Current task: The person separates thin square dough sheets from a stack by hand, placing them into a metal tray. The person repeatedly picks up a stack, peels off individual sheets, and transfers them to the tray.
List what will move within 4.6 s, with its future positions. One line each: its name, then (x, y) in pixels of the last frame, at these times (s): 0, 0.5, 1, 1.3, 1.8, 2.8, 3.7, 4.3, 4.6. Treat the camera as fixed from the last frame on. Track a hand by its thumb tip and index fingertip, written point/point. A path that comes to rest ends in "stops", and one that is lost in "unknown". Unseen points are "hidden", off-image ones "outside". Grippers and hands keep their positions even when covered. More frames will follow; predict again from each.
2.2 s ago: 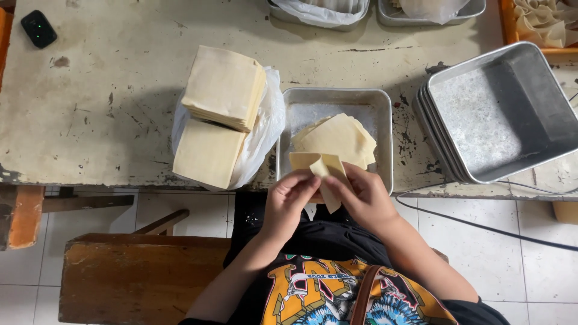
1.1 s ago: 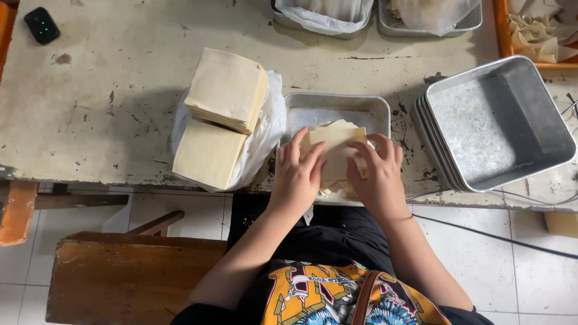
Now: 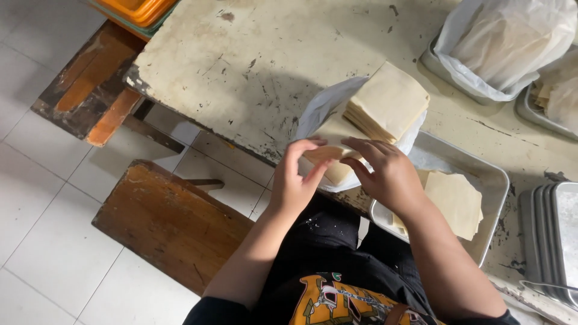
small stack of dough sheets: (329, 155) (397, 190) (415, 231) (410, 229) (380, 219) (396, 216) (403, 211) (386, 205) (392, 202)
square dough sheet: hidden hidden hidden (434, 242) (444, 201) (468, 200) (468, 200) hidden hidden
square dough sheet: hidden hidden hidden hidden hidden hidden hidden (449, 207) (471, 201)
left hand: (335, 162)/(318, 145) (427, 237)/(367, 156) (446, 241)/(422, 207) (430, 236)/(420, 207) (359, 199)/(375, 200) (402, 216)/(389, 214) (412, 210)/(397, 210) (388, 200)/(371, 200) (391, 199)/(379, 198)
right hand: (347, 161)/(346, 142) (404, 196)/(407, 192) (450, 234)/(429, 239) (440, 233)/(426, 238) (480, 202)/(484, 196) (411, 222)/(429, 219) (414, 224)/(438, 196) (453, 209)/(484, 179) (444, 216)/(485, 189)

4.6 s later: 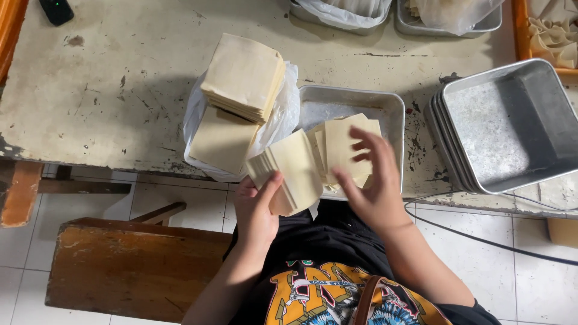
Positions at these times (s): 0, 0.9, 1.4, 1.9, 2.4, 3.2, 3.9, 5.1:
small stack of dough sheets: (287, 173) (300, 178) (294, 180) (291, 172) (299, 172) (295, 172) (296, 171) (286, 169)
square dough sheet: hidden hidden (311, 166) (355, 147) (357, 144) (357, 144) hidden hidden
left hand: (280, 172)/(273, 174) (304, 180)/(298, 181) (305, 182)/(297, 184) (273, 168)/(272, 165) (298, 170)/(291, 166) (315, 177)/(297, 164) (305, 178)/(295, 165) (283, 167)/(276, 156)
right hand: (332, 169)/(355, 128) (311, 183)/(318, 143) (317, 189)/(319, 153) (367, 144)/(386, 105) (302, 185)/(317, 141) (325, 179)/(319, 145) (308, 191)/(319, 150) (371, 140)/(380, 130)

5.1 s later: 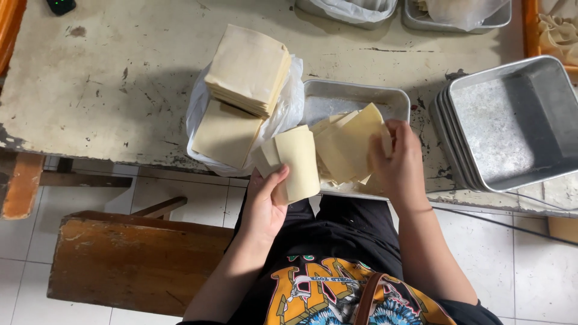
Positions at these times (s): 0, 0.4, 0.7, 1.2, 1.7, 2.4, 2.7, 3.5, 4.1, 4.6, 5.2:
small stack of dough sheets: (289, 164) (311, 157) (310, 166) (304, 160) (306, 166) (312, 164) (308, 164) (309, 167) (299, 167) (319, 169) (314, 170)
square dough sheet: (350, 144) (370, 137) (370, 137) hidden hidden hidden hidden hidden hidden hidden hidden
square dough sheet: hidden hidden (335, 162) (353, 142) hidden hidden hidden hidden hidden hidden hidden
square dough sheet: hidden hidden hidden hidden (346, 148) (360, 138) (360, 138) hidden hidden hidden hidden
square dough sheet: hidden hidden hidden hidden hidden hidden hidden hidden (354, 140) (363, 131) hidden
square dough sheet: hidden hidden hidden hidden hidden hidden hidden hidden hidden (345, 155) (361, 134)
left hand: (286, 162)/(278, 151) (314, 156)/(307, 153) (320, 169)/(314, 165) (302, 159)/(296, 159) (304, 162)/(298, 161) (317, 168)/(310, 163) (321, 171)/(307, 161) (306, 166)/(297, 157) (297, 162)/(288, 153) (318, 164)/(314, 161) (316, 164)/(309, 158)
right hand: (374, 136)/(384, 125) (311, 188)/(341, 133) (338, 169)/(339, 146) (354, 153)/(370, 121) (359, 145)/(364, 122) (324, 178)/(333, 144) (318, 184)/(328, 146) (365, 143)/(361, 140) (380, 129)/(389, 144) (357, 156)/(349, 143) (338, 168)/(334, 150)

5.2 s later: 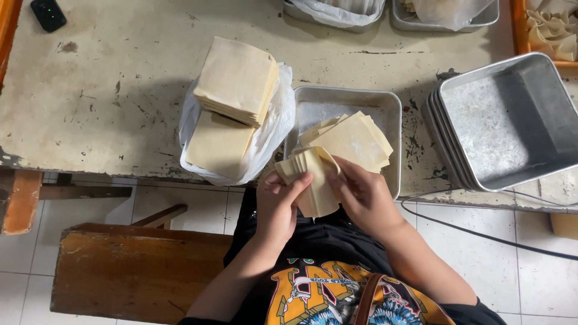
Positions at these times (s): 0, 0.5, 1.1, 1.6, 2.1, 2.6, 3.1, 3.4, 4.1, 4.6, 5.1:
small stack of dough sheets: (309, 181) (303, 178) (310, 172) (314, 173) (308, 167) (308, 176) (306, 171) (312, 174) (326, 168) (306, 168) (316, 173)
square dough sheet: (329, 166) (346, 151) hidden hidden hidden hidden hidden hidden hidden hidden hidden
square dough sheet: hidden hidden (348, 153) (363, 139) hidden hidden hidden hidden hidden hidden hidden
square dough sheet: hidden hidden hidden (341, 160) (350, 150) (356, 140) hidden hidden hidden hidden hidden
square dough sheet: hidden hidden hidden hidden hidden (334, 161) (353, 139) (353, 139) hidden hidden hidden
square dough sheet: hidden hidden hidden hidden hidden hidden hidden (341, 165) (355, 139) hidden hidden
left hand: (310, 174)/(303, 168) (298, 169)/(293, 159) (304, 162)/(300, 160) (315, 165)/(309, 162) (302, 161)/(296, 158) (305, 174)/(300, 166) (299, 168)/(294, 158) (310, 165)/(305, 157) (317, 171)/(317, 169) (303, 159)/(300, 155) (305, 164)/(304, 166)
right hand: (332, 177)/(328, 159) (351, 153)/(355, 140) (354, 147)/(369, 135) (347, 162)/(344, 163) (358, 148)/(369, 137) (347, 165)/(342, 172) (346, 170)/(358, 137) (351, 170)/(341, 157) (324, 186)/(339, 155) (354, 148)/(377, 137) (366, 142)/(366, 139)

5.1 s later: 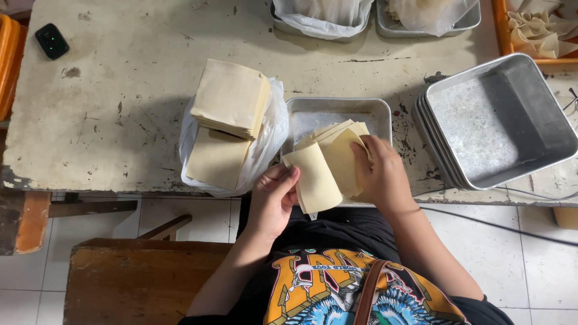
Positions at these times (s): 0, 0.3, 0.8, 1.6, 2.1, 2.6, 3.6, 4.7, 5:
small stack of dough sheets: (312, 178) (317, 171) (307, 171) (343, 151) (343, 151) (343, 151) hidden hidden hidden
small stack of dough sheets: hidden hidden hidden (221, 156) (211, 150) (217, 149) (316, 121) (374, 197) (334, 169)
square dough sheet: (345, 161) (362, 147) hidden hidden hidden hidden hidden hidden hidden
left hand: (299, 170)/(299, 172) (310, 169)/(306, 170) (288, 157)/(298, 156) (247, 178)/(210, 149) (224, 182)/(178, 150) (219, 185)/(194, 164) (237, 207)/(227, 168) (259, 165)/(323, 156) (259, 163)/(326, 152)
right hand: (357, 146)/(357, 143) (316, 196)/(335, 157) (362, 149)/(384, 112) (321, 166)/(320, 148) (215, 191)/(204, 175) (211, 182)/(196, 147) (313, 127)/(318, 120) (396, 193)/(386, 165) (345, 176)/(344, 153)

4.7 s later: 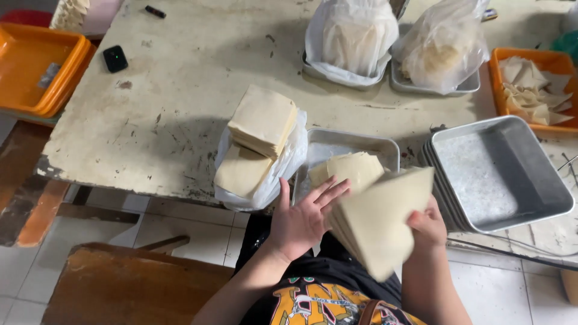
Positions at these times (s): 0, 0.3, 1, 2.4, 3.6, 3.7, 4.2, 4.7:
small stack of dough sheets: (381, 219) (345, 192) (371, 217) (314, 196) (313, 199) (316, 198) (320, 199) (319, 194)
square dough sheet: hidden hidden hidden hidden hidden hidden (358, 174) (369, 168)
left hand: (280, 176)/(338, 176) (279, 174)/(340, 173) (280, 180)/(343, 180) (324, 198)/(317, 189) (305, 196)/(300, 193) (315, 197)/(309, 194) (314, 195)/(310, 194) (317, 197)/(314, 189)
right hand: (402, 216)/(395, 190) (355, 198)/(356, 177) (392, 207)/(389, 197) (321, 214)/(338, 170) (362, 179)/(380, 151) (334, 205)/(350, 168) (365, 178)/(374, 152) (321, 204)/(328, 173)

